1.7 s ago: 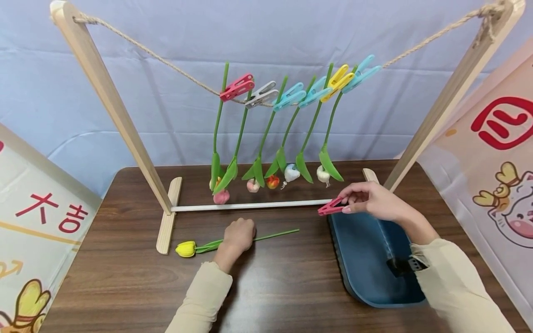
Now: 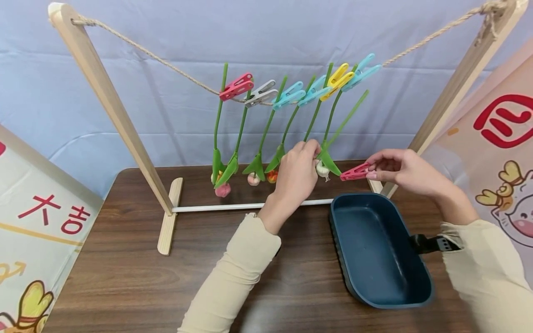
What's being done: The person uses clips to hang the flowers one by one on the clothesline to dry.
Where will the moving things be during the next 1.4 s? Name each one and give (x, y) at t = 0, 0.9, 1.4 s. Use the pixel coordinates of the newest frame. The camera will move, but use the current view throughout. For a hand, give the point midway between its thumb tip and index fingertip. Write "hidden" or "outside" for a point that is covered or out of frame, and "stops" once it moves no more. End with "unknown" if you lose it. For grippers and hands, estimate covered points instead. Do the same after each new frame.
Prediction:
yellow tulip with green stem: (320, 155) (327, 147) (334, 140)
red clothespin: (356, 172) (376, 122) (399, 66)
left hand: (325, 157) (339, 140) (343, 136)
right hand: (372, 171) (396, 120) (426, 63)

